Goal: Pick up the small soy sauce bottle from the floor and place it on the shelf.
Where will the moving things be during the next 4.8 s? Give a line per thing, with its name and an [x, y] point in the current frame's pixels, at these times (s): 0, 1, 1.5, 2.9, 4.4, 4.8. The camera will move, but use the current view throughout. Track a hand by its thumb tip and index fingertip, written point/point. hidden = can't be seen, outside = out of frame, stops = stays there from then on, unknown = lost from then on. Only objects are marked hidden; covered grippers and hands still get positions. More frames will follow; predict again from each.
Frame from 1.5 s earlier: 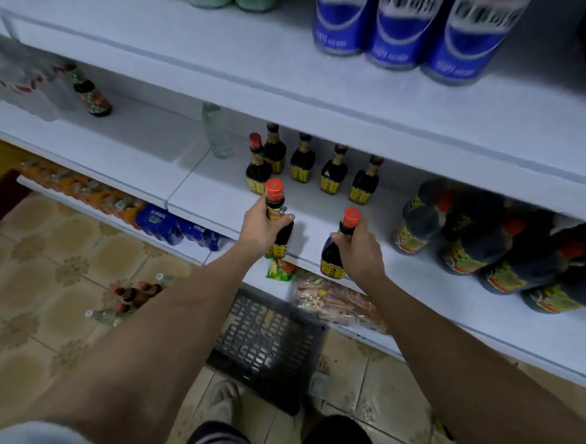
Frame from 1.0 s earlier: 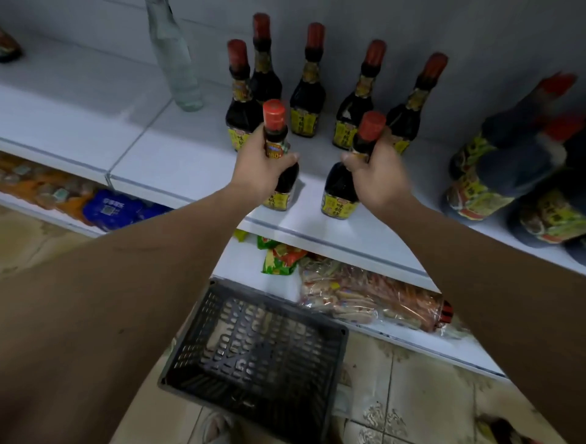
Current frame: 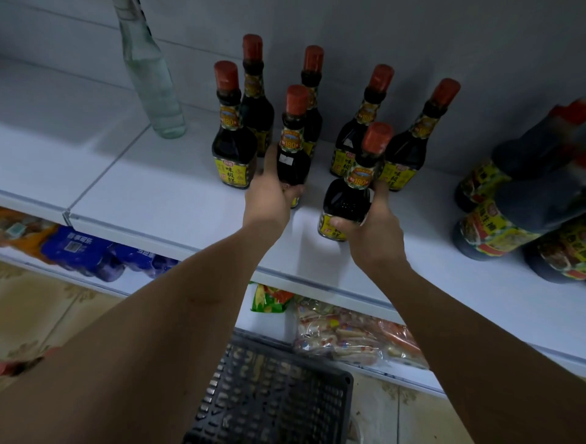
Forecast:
small yellow-label soy sauce bottle: [352, 190] [350, 165] [348, 172] stops
left hand: [299, 185]/[273, 142] [299, 177]/[273, 138] [292, 208]/[265, 171] unknown
right hand: [336, 220]/[360, 186] [350, 192]/[363, 161] [360, 219]/[402, 187] unknown

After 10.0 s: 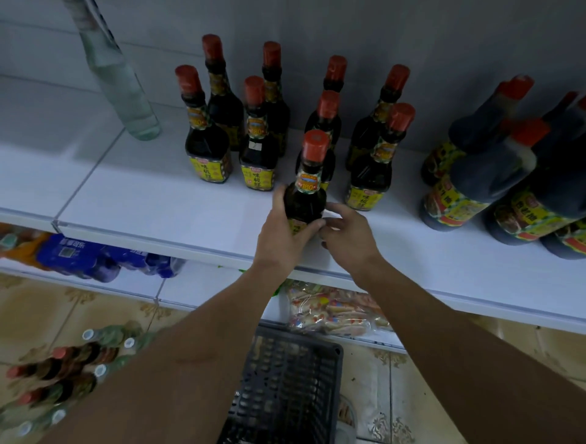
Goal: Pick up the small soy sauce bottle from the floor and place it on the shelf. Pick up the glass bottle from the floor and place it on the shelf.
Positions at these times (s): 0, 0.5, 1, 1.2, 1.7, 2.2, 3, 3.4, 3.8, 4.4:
small yellow-label soy sauce bottle: [306, 188] [203, 182] [179, 174] [180, 180] stops
left hand: [324, 220]/[291, 185] [221, 212]/[194, 180] [203, 204]/[166, 173] [181, 222]/[146, 203] outside/[42, 357] unknown
right hand: [321, 226]/[324, 207] [227, 221]/[224, 204] [204, 223]/[204, 210] [211, 248]/[229, 224] outside/[138, 412] unknown

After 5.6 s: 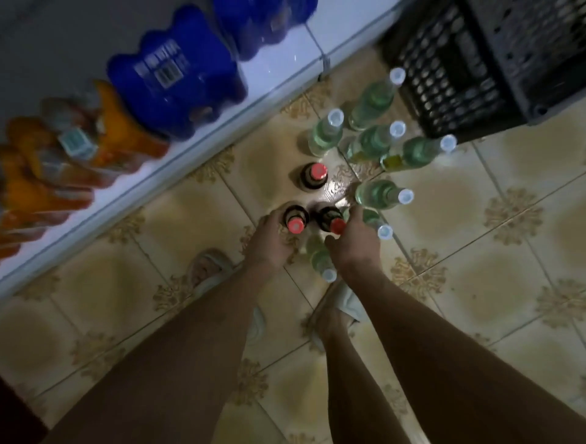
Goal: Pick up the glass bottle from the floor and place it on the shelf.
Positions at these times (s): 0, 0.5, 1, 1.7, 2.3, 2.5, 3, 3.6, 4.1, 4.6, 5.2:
dark glass bottle with green checkered label: [295, 220] [297, 222] [244, 217] hidden hidden hidden hidden hidden hidden hidden hidden
dark glass bottle with green checkered label: [330, 220] [329, 220] [319, 226] hidden hidden hidden hidden hidden hidden hidden hidden
left hand: [301, 244]/[289, 213] [305, 233]/[302, 211] [268, 221]/[248, 215] unknown
right hand: [332, 240]/[352, 213] [328, 230]/[333, 213] [317, 234]/[328, 236] unknown

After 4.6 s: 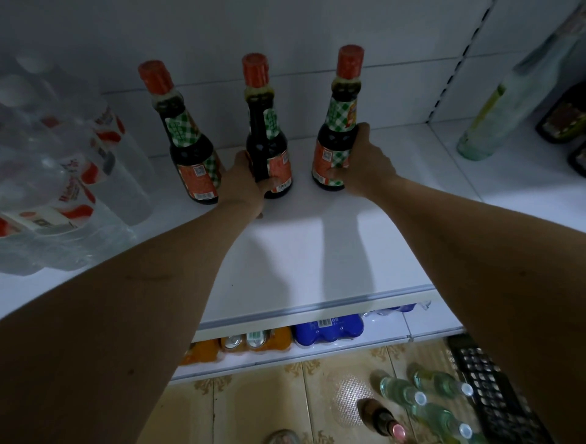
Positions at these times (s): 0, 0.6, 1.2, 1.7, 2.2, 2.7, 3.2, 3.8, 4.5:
dark glass bottle with green checkered label: [266, 133] [290, 135] stops
dark glass bottle with green checkered label: [338, 126] [394, 140] stops
dark glass bottle with green checkered label: [384, 421] [384, 421] [381, 420] [383, 438] [477, 394] [471, 137] [399, 127] [386, 112] [385, 113]
left hand: [278, 179]/[253, 160] [336, 247]/[335, 240] [380, 435]/[381, 409] outside/[385, 428] outside/[507, 411] [547, 183]/[507, 155] [433, 153]/[402, 134] [417, 139]/[381, 118] [416, 157]/[370, 146]
right hand: [329, 169]/[351, 137] [450, 237]/[442, 228] [389, 439]/[390, 417] outside/[396, 437] [542, 397]/[567, 394] [528, 176]/[517, 150] [409, 183]/[417, 137] [392, 180]/[422, 141] [423, 214]/[423, 182]

